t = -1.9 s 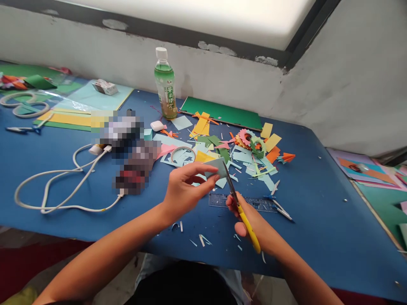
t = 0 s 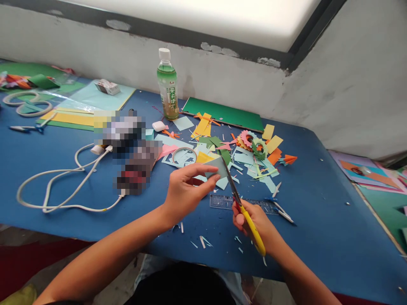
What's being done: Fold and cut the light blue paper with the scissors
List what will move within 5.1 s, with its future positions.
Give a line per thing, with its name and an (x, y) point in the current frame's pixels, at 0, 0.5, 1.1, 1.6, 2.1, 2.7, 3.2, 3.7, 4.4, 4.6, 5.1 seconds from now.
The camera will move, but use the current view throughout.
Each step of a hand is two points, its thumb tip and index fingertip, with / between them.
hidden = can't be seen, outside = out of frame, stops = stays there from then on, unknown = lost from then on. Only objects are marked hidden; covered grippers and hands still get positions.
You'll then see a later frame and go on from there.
red and yellow handled scissors: (239, 203) (242, 198) (250, 175) stops
small light blue paper piece: (216, 168) (220, 172) (227, 179) (230, 180) (228, 175) (232, 185) (222, 170) (221, 166) (230, 201) (229, 205) (220, 204)
small light blue paper piece: hidden hidden hidden hidden hidden hidden hidden hidden hidden (219, 210) (214, 203)
left hand: (219, 178)/(218, 171) (220, 178)/(221, 173) (224, 183)/(228, 175) (228, 188)/(231, 177) (223, 182)/(227, 172) (227, 192)/(232, 181) (218, 178)/(220, 168) (216, 174)/(218, 165) (232, 202)/(231, 192) (231, 208)/(219, 204) (222, 202)/(211, 201)
right hand: (231, 211)/(235, 219) (233, 206)/(233, 211) (251, 183)/(254, 178) (224, 195)/(218, 200) (223, 197)/(221, 197) (226, 195)/(227, 205) (202, 278)/(182, 252) (216, 264)/(200, 238) (260, 229)/(252, 214) (233, 206)/(231, 194) (237, 201)/(233, 202)

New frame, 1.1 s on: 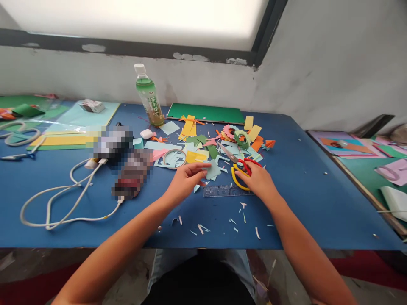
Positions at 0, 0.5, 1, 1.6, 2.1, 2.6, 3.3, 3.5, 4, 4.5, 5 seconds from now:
small light blue paper piece: (212, 169) (213, 169) (210, 165) (215, 172) (204, 161) (202, 158) (219, 188) (218, 193) (211, 194) (216, 189) (220, 185)
left hand: (209, 173)/(212, 166) (212, 176)/(214, 166) (207, 172)/(210, 163) (212, 180)/(215, 170) (201, 169)/(203, 160) (198, 165)/(201, 158) (220, 189)/(219, 181) (220, 195)/(211, 194) (212, 191)/(203, 192) (221, 186)/(215, 187) (227, 197)/(223, 182)
right hand: (237, 171)/(240, 166) (208, 182)/(206, 188) (209, 184)/(208, 186) (210, 182)/(214, 191) (202, 259)/(182, 241) (214, 246)/(197, 227) (247, 208)/(240, 197) (222, 193)/(219, 183) (226, 188)/(223, 190) (225, 192)/(216, 185) (225, 188)/(225, 190)

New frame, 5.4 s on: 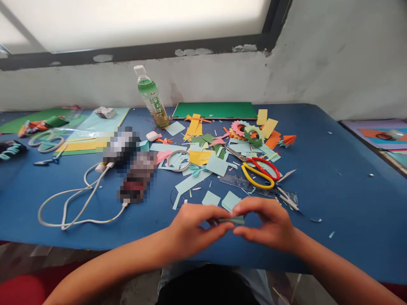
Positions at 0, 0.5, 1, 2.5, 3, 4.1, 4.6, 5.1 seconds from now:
small light blue paper piece: (231, 220) (217, 185) (219, 187) (222, 192) (220, 202) (220, 198) (221, 189) (220, 196)
left hand: (230, 224)/(234, 219) (221, 190)/(221, 188) (220, 191)/(220, 190) (221, 194)/(227, 190) (217, 204)/(219, 203) (218, 200)/(223, 198) (217, 190)/(221, 189) (222, 202)/(223, 193)
right hand: (235, 229)/(235, 213) (222, 186)/(223, 182) (223, 190)/(224, 184) (229, 192)/(224, 189) (228, 198)/(220, 193) (224, 198)/(219, 198) (225, 192)/(220, 187) (220, 198)/(222, 204)

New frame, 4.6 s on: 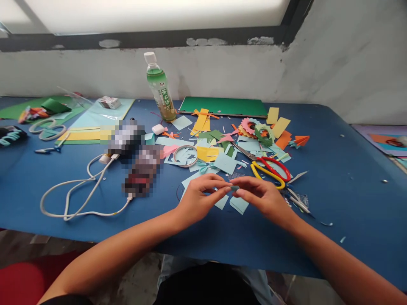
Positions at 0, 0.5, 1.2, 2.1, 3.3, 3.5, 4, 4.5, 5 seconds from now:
small light blue paper piece: (233, 187) (231, 194) (228, 193) (228, 189) (227, 193) (226, 196) (231, 194) (233, 192) (229, 186)
left hand: (230, 188)/(234, 187) (233, 201)/(234, 191) (226, 196)/(227, 194) (231, 189)/(227, 188) (225, 194)/(226, 196) (222, 198)/(227, 196) (226, 194)/(228, 189) (225, 198)/(228, 198) (230, 195)/(230, 184)
right hand: (237, 190)/(232, 185) (232, 196)/(233, 202) (231, 192)/(230, 189) (231, 191)/(230, 186) (232, 192)/(229, 193) (230, 199)/(227, 200) (236, 194)/(233, 197) (239, 190)/(238, 191) (232, 189)/(233, 193)

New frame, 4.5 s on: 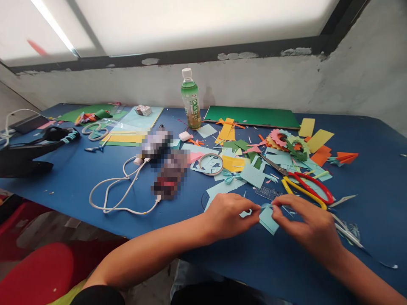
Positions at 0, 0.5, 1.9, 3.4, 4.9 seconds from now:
small light blue paper piece: (266, 207) (262, 199) (264, 203) (260, 203) (256, 200)
left hand: (258, 212)/(260, 212) (264, 210)/(264, 197) (268, 202)/(261, 198) (256, 199)/(257, 201) (250, 201)/(249, 205)
right hand: (275, 206)/(274, 207) (267, 204)/(266, 208) (264, 205)/(263, 209) (261, 208)/(257, 202) (260, 201)/(257, 202)

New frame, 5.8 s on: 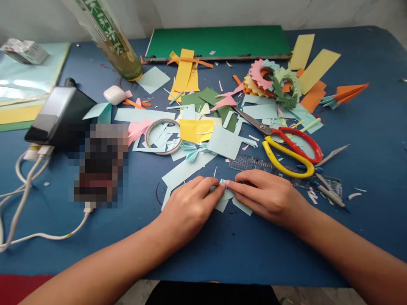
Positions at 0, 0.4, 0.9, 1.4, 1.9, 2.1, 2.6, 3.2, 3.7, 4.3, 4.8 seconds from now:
left hand: (216, 195)/(223, 186) (220, 197)/(225, 189) (226, 208)/(227, 187) (226, 214)/(226, 189) (223, 215)/(226, 192) (224, 218)/(227, 191) (227, 224)/(227, 188) (227, 225)/(227, 189) (228, 231)/(226, 190) (230, 236)/(226, 189) (224, 226)/(226, 196)
right hand: (237, 189)/(226, 183) (237, 189)/(227, 183) (236, 193)/(226, 183) (237, 197)/(226, 182) (239, 197)/(226, 183) (239, 197)/(227, 182) (239, 198)/(227, 183) (239, 196)/(224, 182) (238, 199)/(224, 183) (239, 199)/(228, 182) (240, 199)/(235, 187)

